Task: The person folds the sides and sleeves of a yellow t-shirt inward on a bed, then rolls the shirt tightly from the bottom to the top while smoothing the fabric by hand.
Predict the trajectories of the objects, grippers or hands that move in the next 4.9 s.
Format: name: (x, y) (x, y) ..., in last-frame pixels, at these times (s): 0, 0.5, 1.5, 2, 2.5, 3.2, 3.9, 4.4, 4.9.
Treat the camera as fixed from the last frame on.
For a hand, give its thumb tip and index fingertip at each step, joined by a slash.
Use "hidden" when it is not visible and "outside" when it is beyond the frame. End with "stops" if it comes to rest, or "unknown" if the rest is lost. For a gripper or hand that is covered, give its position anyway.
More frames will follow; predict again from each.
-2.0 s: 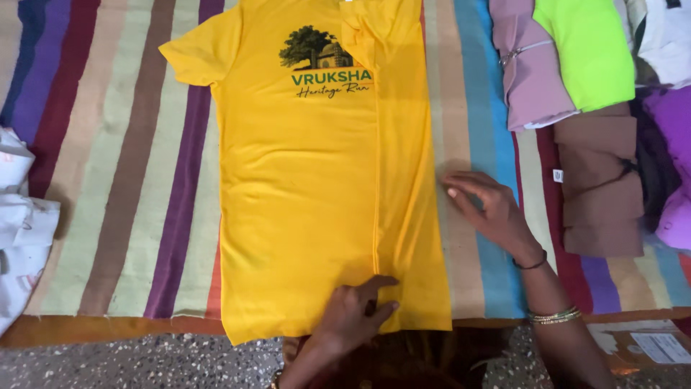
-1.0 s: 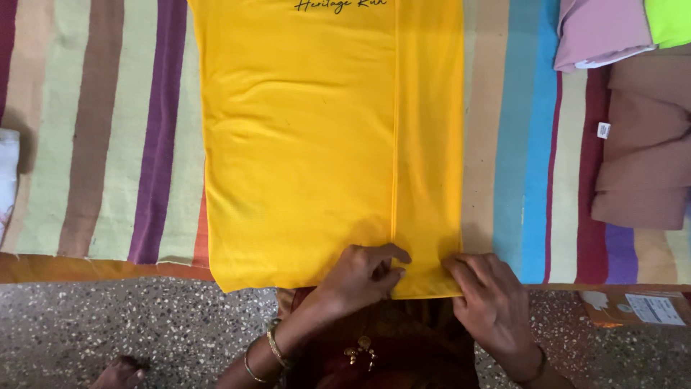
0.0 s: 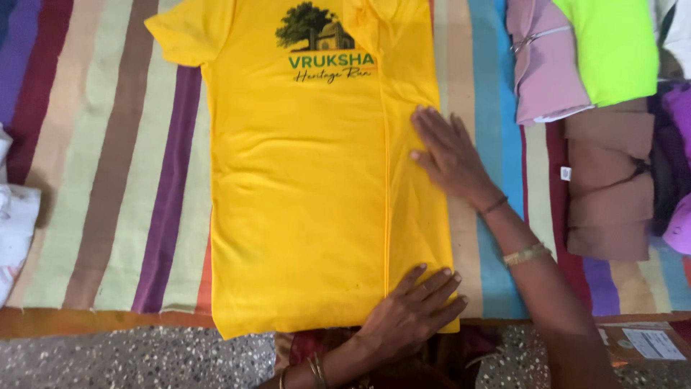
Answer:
yellow printed t-shirt: (326, 135) (325, 127) (324, 130) (328, 131) (329, 131) (321, 129) (331, 135) (331, 135) (337, 122)
left hand: (441, 322)/(461, 300) (447, 320)/(456, 306) (440, 305)/(452, 289) unknown
right hand: (415, 155)/(417, 117) (363, 83)/(364, 48) (356, 32)/(341, 0) (375, 19)/outside (405, 14)/outside (386, 36)/(404, 7) (444, 87)/(446, 68) (443, 114)/(448, 87) (443, 111)/(457, 76)

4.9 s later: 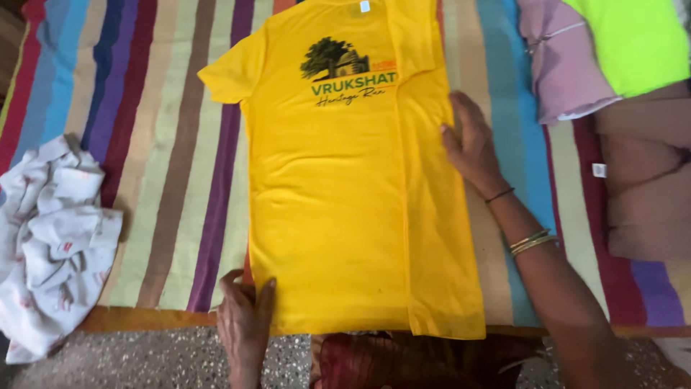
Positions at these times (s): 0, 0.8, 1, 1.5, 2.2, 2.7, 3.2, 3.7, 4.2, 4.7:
yellow printed t-shirt: (354, 149) (364, 152) (360, 156) (366, 147) (371, 153) (375, 149) (377, 139) stops
left hand: (269, 283)/(247, 278) (344, 286)/(335, 275) (355, 290)/(355, 275) (232, 88)/(241, 91) (307, 45)/(285, 23) (375, 73)/(355, 39) (375, 93)/(375, 73) (308, 124)/(282, 102) (367, 260)/(362, 214) (370, 246)/(379, 213)
right hand: (445, 128)/(453, 96) (333, 269)/(309, 251) (340, 253)/(323, 251) (341, 262)/(341, 256) (348, 295)/(350, 289) (361, 315)/(358, 310) (362, 312)/(356, 307) (374, 314)/(359, 313) (386, 266)/(354, 261) (389, 173)/(381, 176)

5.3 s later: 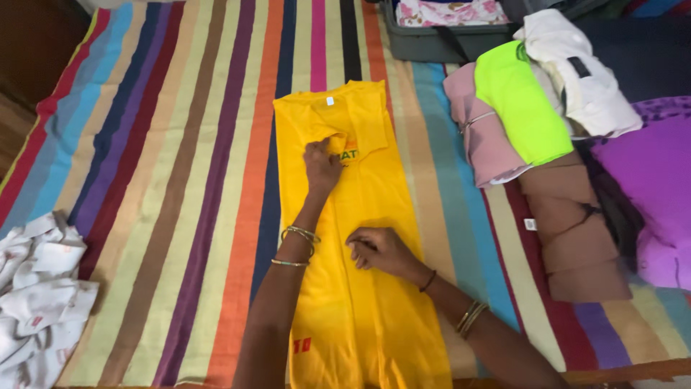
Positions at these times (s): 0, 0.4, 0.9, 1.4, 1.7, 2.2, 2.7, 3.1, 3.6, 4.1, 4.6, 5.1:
yellow printed t-shirt: (348, 223) (348, 217) (342, 216) (344, 213) (341, 214) (339, 215) (344, 216) (339, 219) (347, 219) (352, 216) (353, 209) (342, 212)
left hand: (336, 157)/(329, 138) (345, 141)/(361, 115) (333, 140)/(318, 130) (345, 124)/(340, 110) (340, 149)/(337, 133) (300, 142)/(297, 140) (311, 146)/(296, 139) (314, 140)/(309, 128) (331, 152)/(310, 132) (340, 201)/(321, 174) (359, 302)/(342, 261) outside/(390, 382)
right hand: (354, 245)/(349, 246) (352, 243)/(348, 246) (350, 244)/(347, 246) (349, 243)/(347, 245) (350, 243)/(347, 246) (349, 244)/(346, 246) (350, 246)/(348, 247) (350, 248)/(348, 249) (352, 248)/(349, 250) (353, 249)/(350, 251) (362, 248)/(359, 249) (382, 335)/(373, 334)

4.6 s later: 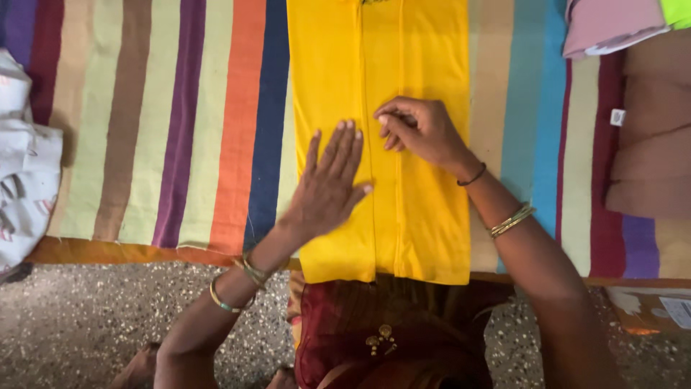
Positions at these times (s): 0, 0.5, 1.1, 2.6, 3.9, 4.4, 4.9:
yellow printed t-shirt: (380, 63) (367, 65) (369, 78) (369, 96) (360, 87) (369, 90) (362, 90)
left hand: (371, 183)/(356, 133) (393, 312)/(395, 267) (391, 257)/(392, 243) (384, 240)/(375, 240) (394, 217)/(383, 211) (404, 230)/(383, 228) (423, 285)/(423, 239)
right hand: (384, 120)/(378, 120) (392, 220)/(381, 217) (411, 290)/(401, 267) (395, 4)/(399, 0) (429, 162)/(449, 107) (438, 158)/(455, 107) (467, 158)/(465, 122)

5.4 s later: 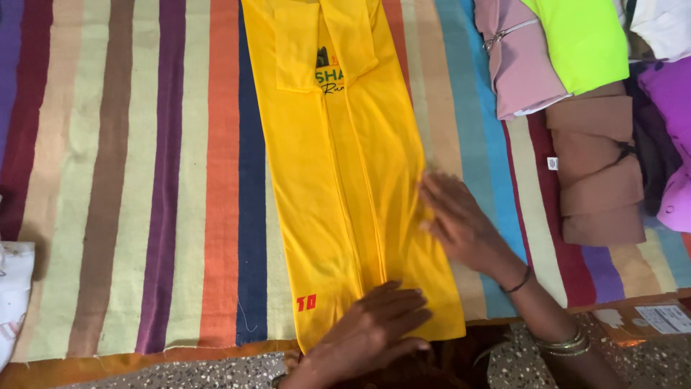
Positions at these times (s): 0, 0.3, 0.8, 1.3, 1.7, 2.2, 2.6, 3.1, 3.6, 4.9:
yellow printed t-shirt: (343, 145) (343, 145) (343, 145) (343, 145) (343, 145) (343, 145) (339, 134) (337, 139) (341, 140) (337, 124)
left hand: (427, 350)/(429, 317) (394, 307)/(396, 292) (397, 300)/(396, 288) (399, 300)/(399, 289) (391, 293)/(394, 285) (288, 276)/(279, 275) (308, 293)/(291, 299) (321, 316)/(300, 283) (324, 321)/(334, 314) (304, 204)/(291, 192)
right hand: (425, 222)/(422, 183) (408, 219)/(412, 169) (362, 175)/(366, 127) (345, 140)/(351, 100) (393, 163)/(388, 137) (446, 231)/(437, 212) (433, 255)/(426, 233) (438, 298)/(424, 269) (461, 300)/(449, 294) (410, 178)/(408, 165)

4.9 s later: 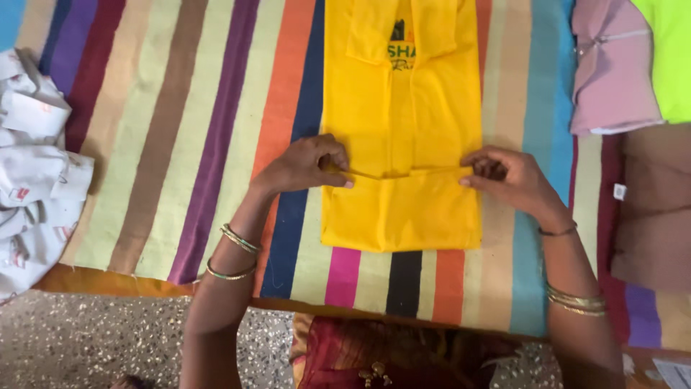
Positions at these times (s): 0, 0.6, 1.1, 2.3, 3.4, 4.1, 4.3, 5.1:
left hand: (348, 186)/(337, 169) (332, 163)/(325, 160) (355, 150)/(347, 130) (353, 175)/(349, 162) (354, 162)/(351, 149) (346, 185)/(347, 177) (350, 179)/(345, 173) (353, 172)/(345, 163)
right hand: (464, 181)/(464, 166) (469, 167)/(471, 160) (470, 152)/(474, 152) (448, 175)/(455, 158) (457, 163)/(467, 148) (462, 197)/(467, 186) (462, 180)/(465, 168) (463, 174)/(466, 158)

